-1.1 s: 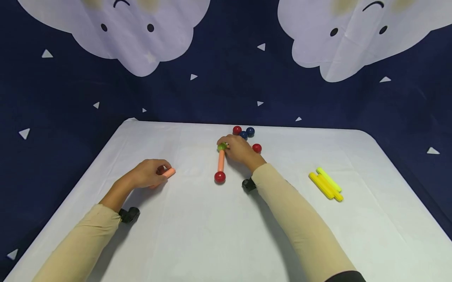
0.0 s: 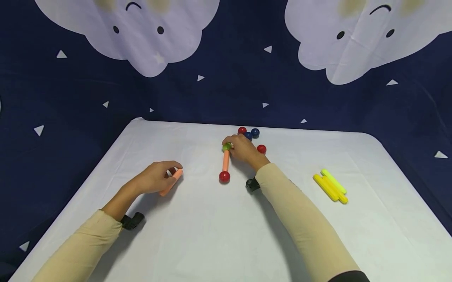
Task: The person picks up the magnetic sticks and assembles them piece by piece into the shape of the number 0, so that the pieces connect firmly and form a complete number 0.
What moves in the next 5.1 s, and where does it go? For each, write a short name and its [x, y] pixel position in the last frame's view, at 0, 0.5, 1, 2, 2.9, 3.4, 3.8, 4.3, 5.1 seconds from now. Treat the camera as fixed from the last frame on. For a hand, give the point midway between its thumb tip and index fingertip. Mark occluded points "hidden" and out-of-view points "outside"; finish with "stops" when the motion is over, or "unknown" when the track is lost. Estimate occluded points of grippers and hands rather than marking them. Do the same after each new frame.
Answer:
salmon-orange magnetic stick: [172, 183] [201, 193] [215, 200] [220, 195] stops
left hand: [179, 175] [206, 184] [218, 190] [222, 187] [221, 189] [214, 180] [217, 173] [221, 175] [225, 176]
right hand: [226, 148] [226, 148] [225, 147] [224, 146] [224, 145] [252, 132] [267, 132] [264, 132] [259, 132]

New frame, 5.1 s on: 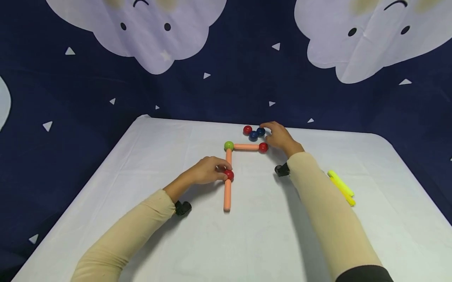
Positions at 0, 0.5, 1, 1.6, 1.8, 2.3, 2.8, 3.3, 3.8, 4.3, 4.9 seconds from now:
dark blue magnetic ball: [261, 132] [261, 133] [265, 134] [271, 135] [274, 131] [279, 133] [259, 167] [242, 205] [231, 215] [227, 215] [226, 213]
right hand: [265, 131] [264, 134] [267, 134] [270, 134] [273, 131] [274, 135] [256, 170] [241, 207] [228, 218] [225, 218] [224, 215]

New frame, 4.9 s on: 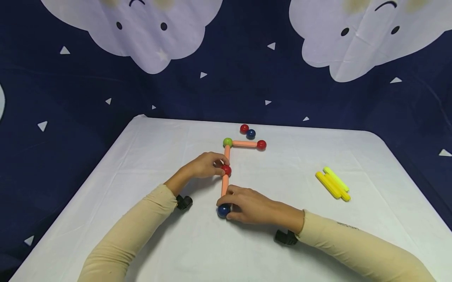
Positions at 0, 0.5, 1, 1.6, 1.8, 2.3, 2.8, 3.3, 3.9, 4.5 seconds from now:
yellow magnetic stick: [328, 186] [328, 186] [328, 186] [328, 186] [328, 185] [326, 183] [321, 184] [309, 186] [276, 196] [253, 204]
right hand: [223, 213] [225, 211] [228, 208] [271, 185] [295, 179] [327, 180] [320, 182] [308, 185] [272, 197] [249, 206]

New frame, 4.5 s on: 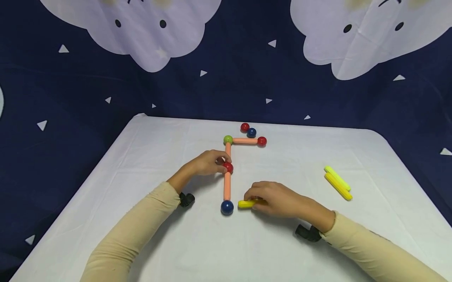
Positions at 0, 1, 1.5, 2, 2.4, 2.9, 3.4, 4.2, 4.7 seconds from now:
left hand: [229, 167] [230, 165] [230, 163] [229, 196] [229, 204] stops
right hand: [249, 205] [243, 205] [244, 205] [244, 205] [244, 204] [250, 162] [257, 131] [253, 130] [253, 130]

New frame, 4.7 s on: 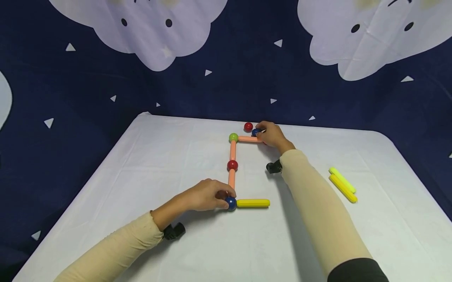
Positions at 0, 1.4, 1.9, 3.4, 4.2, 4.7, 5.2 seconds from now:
dark blue magnetic ball: [256, 133] [295, 151] [296, 185] [277, 208] stops
right hand: [258, 130] [293, 149] [296, 185] [278, 208] [278, 207] [280, 202] [326, 178]

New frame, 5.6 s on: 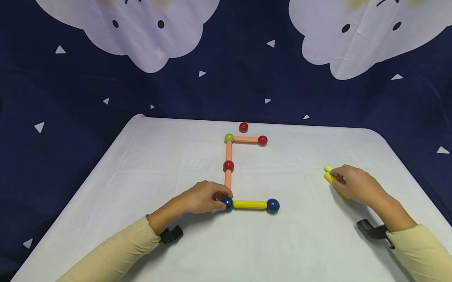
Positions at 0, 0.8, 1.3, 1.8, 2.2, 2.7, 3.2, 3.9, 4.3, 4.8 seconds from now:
yellow magnetic stick: [336, 186] [330, 191] [330, 193] [326, 190] [323, 187] [311, 181] [297, 179] [276, 178] [272, 183] [271, 183]
right hand: [333, 180] [325, 187] [324, 188] [319, 182] [316, 179] [305, 173] [292, 170] [274, 169] [273, 174] [271, 174]

